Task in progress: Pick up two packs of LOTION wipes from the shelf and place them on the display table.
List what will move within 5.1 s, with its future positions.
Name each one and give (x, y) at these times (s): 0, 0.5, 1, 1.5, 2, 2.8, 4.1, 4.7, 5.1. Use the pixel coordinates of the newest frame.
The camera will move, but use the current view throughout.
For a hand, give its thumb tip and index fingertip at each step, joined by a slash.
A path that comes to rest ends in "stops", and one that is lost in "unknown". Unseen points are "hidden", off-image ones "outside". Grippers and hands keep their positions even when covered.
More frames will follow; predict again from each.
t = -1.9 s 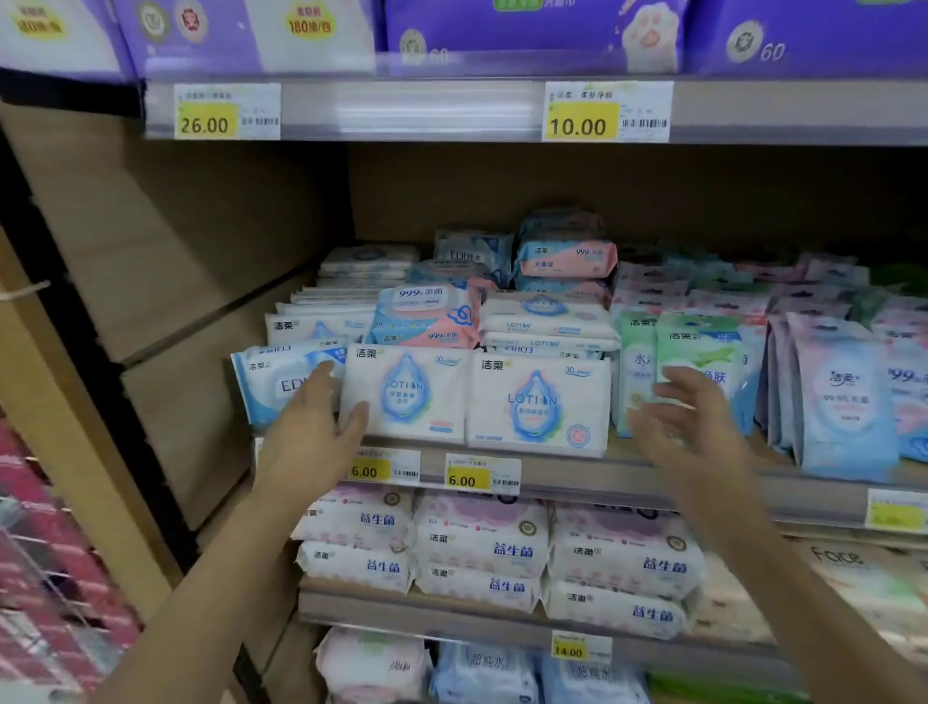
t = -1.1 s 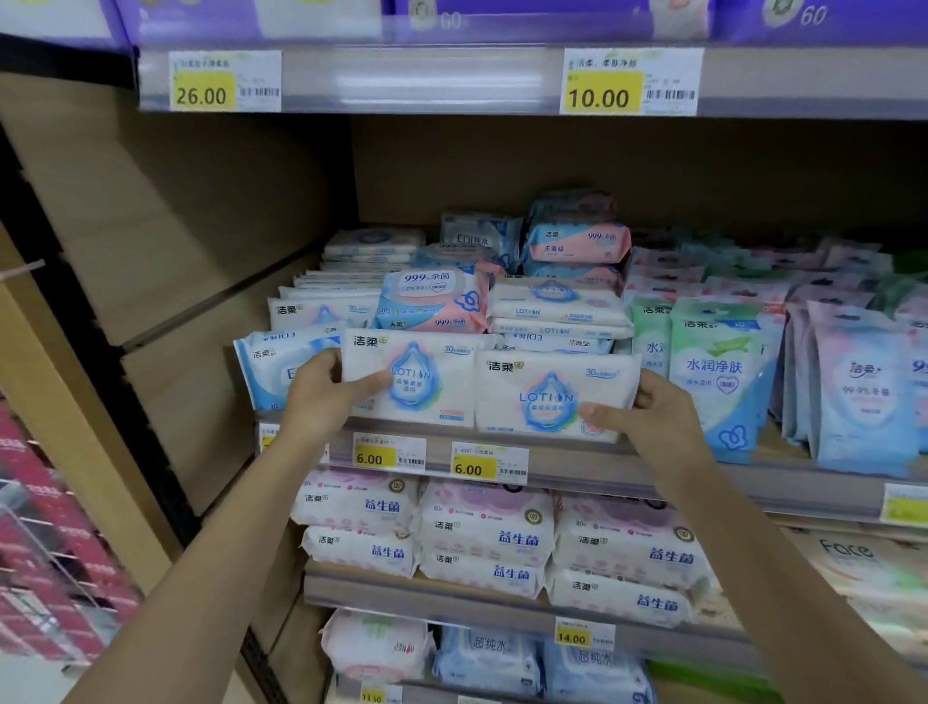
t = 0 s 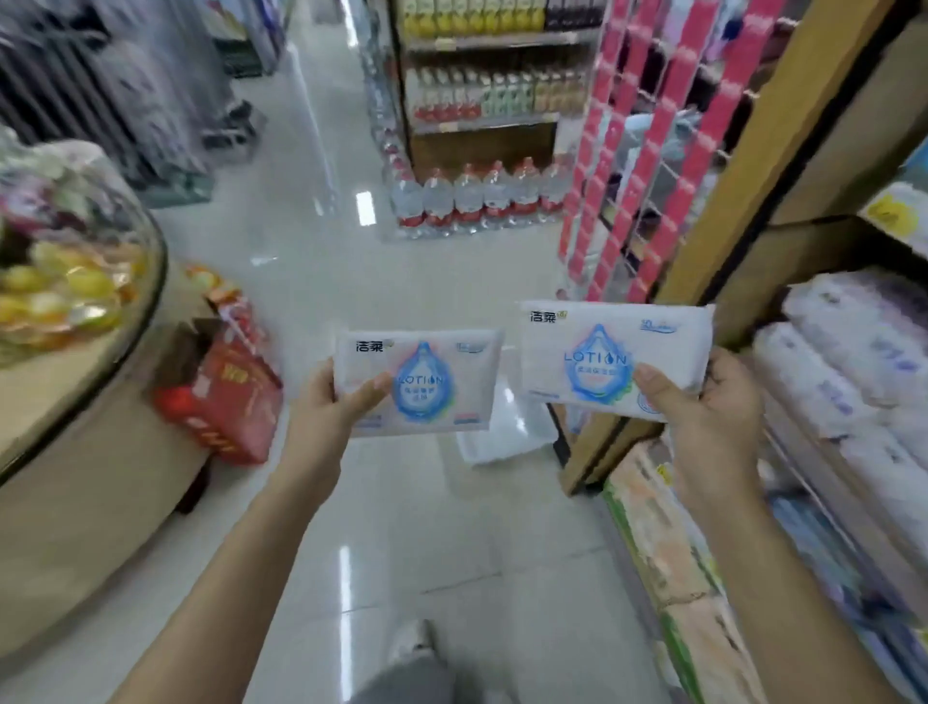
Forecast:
white LOTION wipes pack: (418, 382) outside outside outside outside outside hidden hidden hidden
white LOTION wipes pack: (612, 359) (15, 490) outside outside outside outside outside outside hidden
left hand: (372, 389)/(363, 370) outside outside outside outside outside outside outside/(5, 455) (137, 565)/(159, 567)
right hand: (610, 367)/(632, 346) (41, 484)/(48, 463) outside outside outside outside outside (45, 586)/(60, 584) outside

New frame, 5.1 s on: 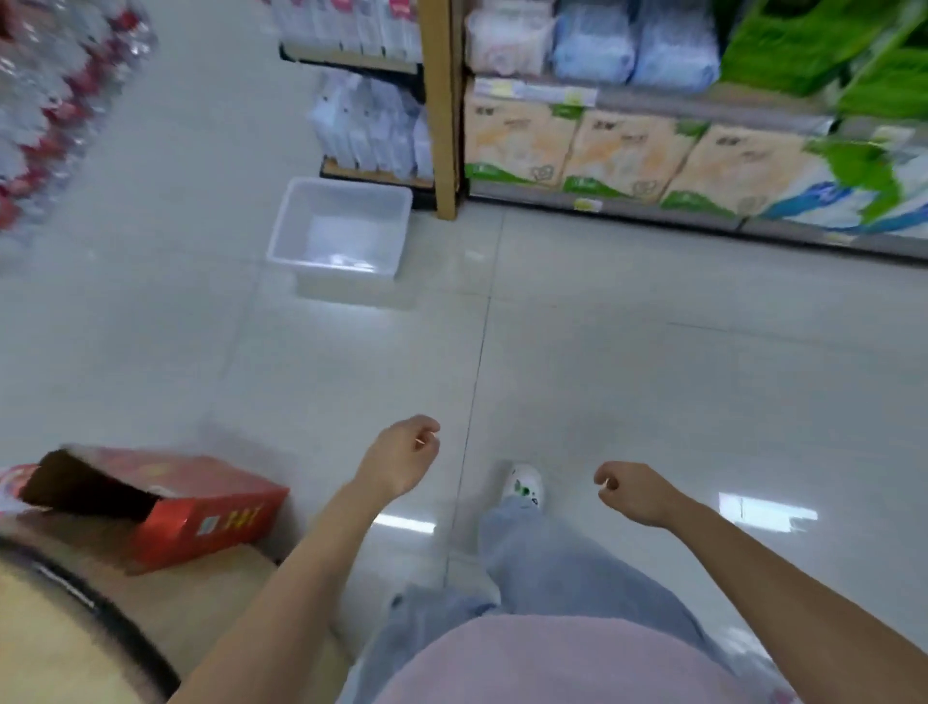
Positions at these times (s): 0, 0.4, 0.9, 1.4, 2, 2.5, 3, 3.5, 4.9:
left hand: (433, 436)/(438, 427) (521, 324)/(522, 319) (581, 26)/(584, 32) outside outside outside outside outside outside
right hand: (605, 488)/(597, 481) (646, 252)/(636, 248) (664, 120)/(657, 124) outside outside outside outside outside outside

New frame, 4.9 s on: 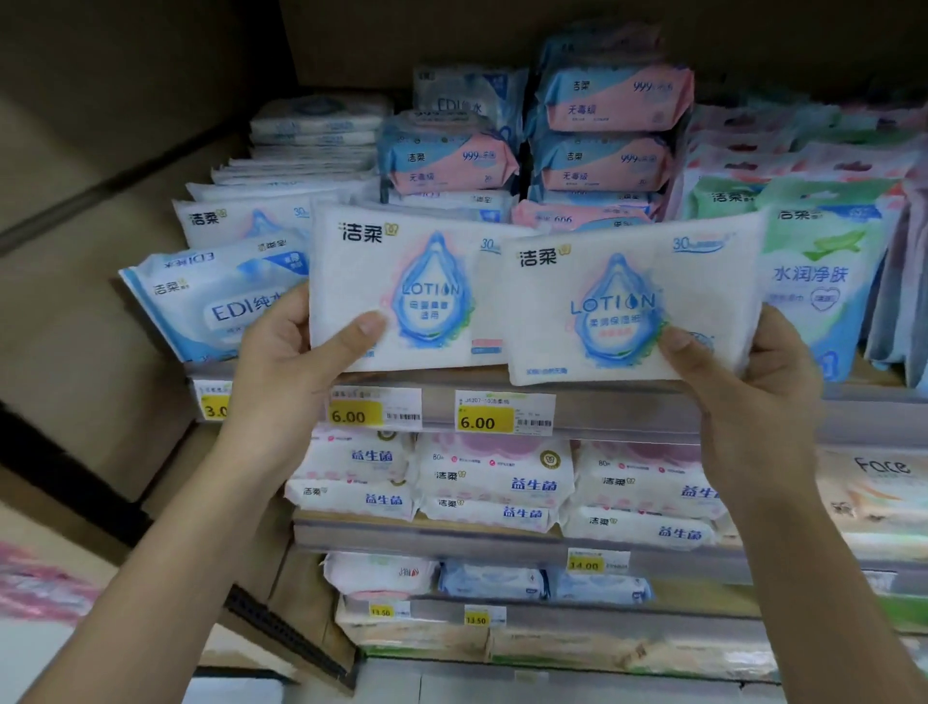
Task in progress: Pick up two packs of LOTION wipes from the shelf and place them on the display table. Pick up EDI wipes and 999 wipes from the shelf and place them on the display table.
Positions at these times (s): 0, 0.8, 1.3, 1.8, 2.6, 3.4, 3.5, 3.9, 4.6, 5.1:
white LOTION wipes pack: (632, 302) outside hidden hidden hidden hidden hidden hidden hidden hidden
right hand: (668, 335)/(678, 298) outside unknown

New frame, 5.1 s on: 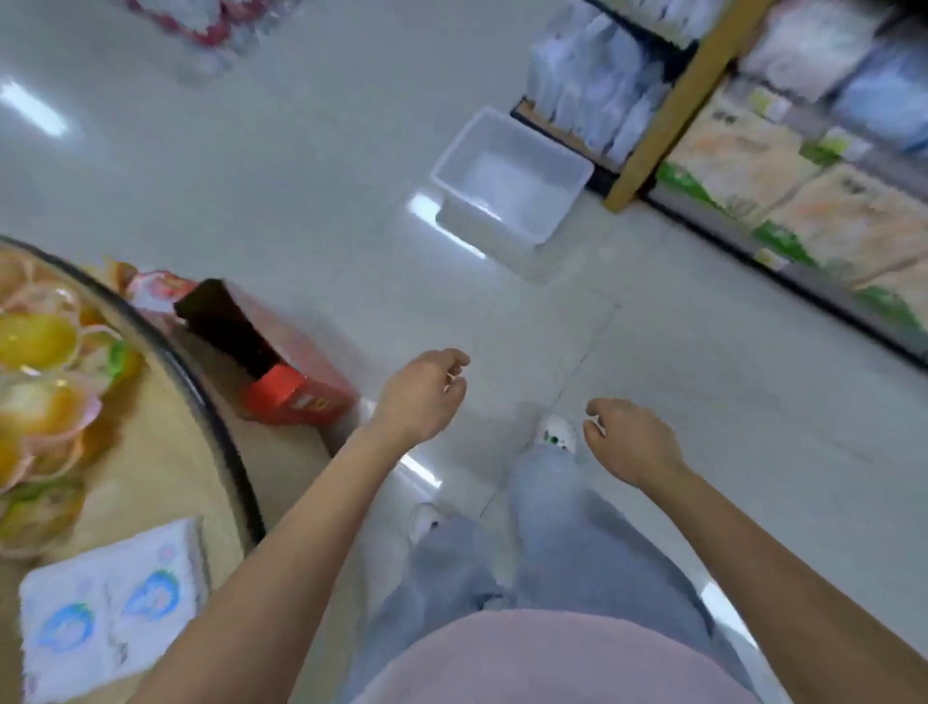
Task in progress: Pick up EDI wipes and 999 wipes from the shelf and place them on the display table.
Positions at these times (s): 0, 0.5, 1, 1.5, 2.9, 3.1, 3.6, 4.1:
left hand: (460, 375)/(466, 356) (722, 290)/(719, 281) (871, 73)/(871, 76) outside outside outside outside outside
right hand: (592, 414)/(591, 405) (844, 318)/(831, 322) outside outside outside outside outside outside

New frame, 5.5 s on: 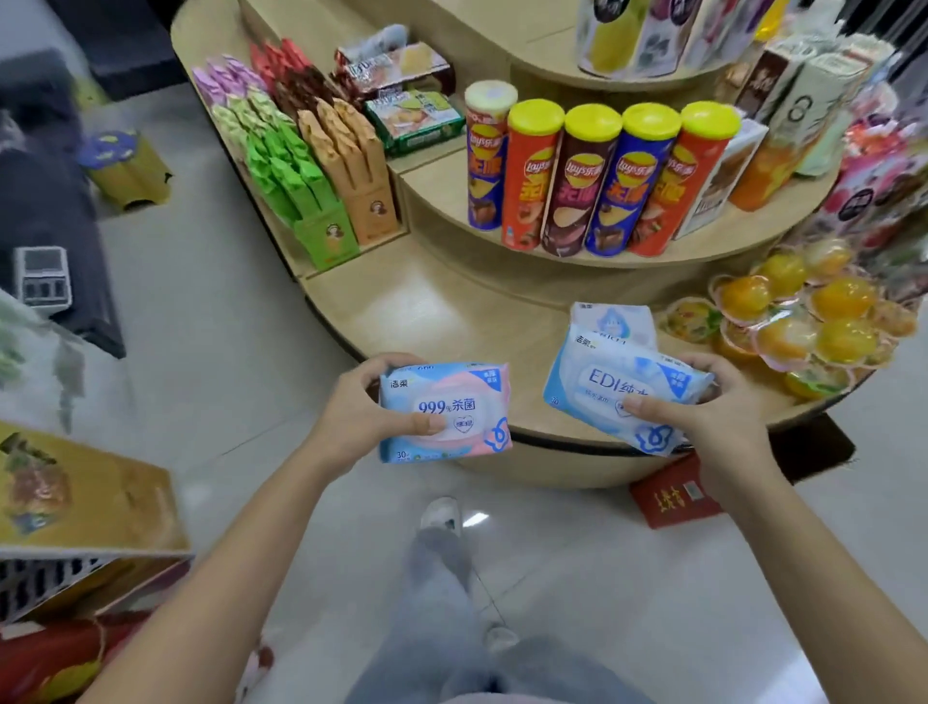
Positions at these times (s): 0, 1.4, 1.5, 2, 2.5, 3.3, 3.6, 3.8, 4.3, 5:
pink and blue 999 wipes pack: (445, 412) (519, 358) (518, 358) (518, 354) (522, 347) (526, 354) (526, 354) hidden hidden hidden
blue EDI wipes pack: (624, 389) (525, 319) (525, 320) (533, 314) (533, 314) (533, 314) (533, 314) hidden hidden hidden
left hand: (445, 423)/(433, 367) (522, 353)/(496, 332) (520, 351)/(494, 331) (507, 365)/(496, 324) (509, 360)/(499, 322) (567, 441)/(574, 451) outside outside outside unknown
right hand: (621, 402)/(663, 360) (532, 312)/(552, 312) (534, 316)/(558, 315) (526, 385)/(542, 341) (527, 364)/(553, 330) (604, 540)/(596, 548) outside outside unknown

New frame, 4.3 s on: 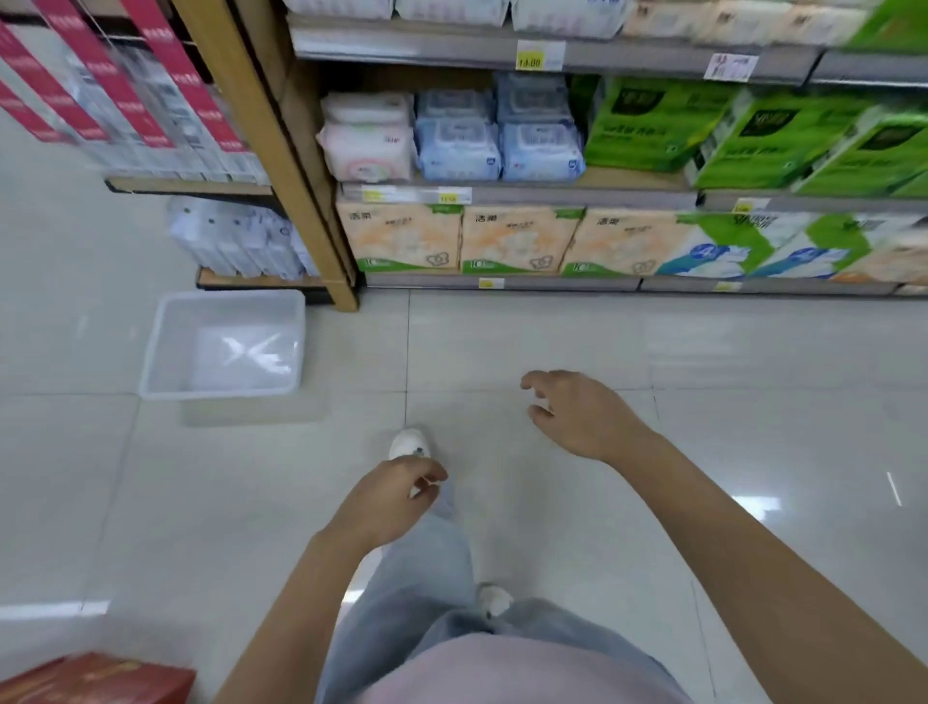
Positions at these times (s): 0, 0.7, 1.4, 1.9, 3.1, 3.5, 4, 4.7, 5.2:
left hand: (432, 482)/(447, 474) outside outside outside outside outside outside outside outside
right hand: (531, 399)/(521, 377) (486, 77)/(480, 72) outside outside outside outside outside outside outside

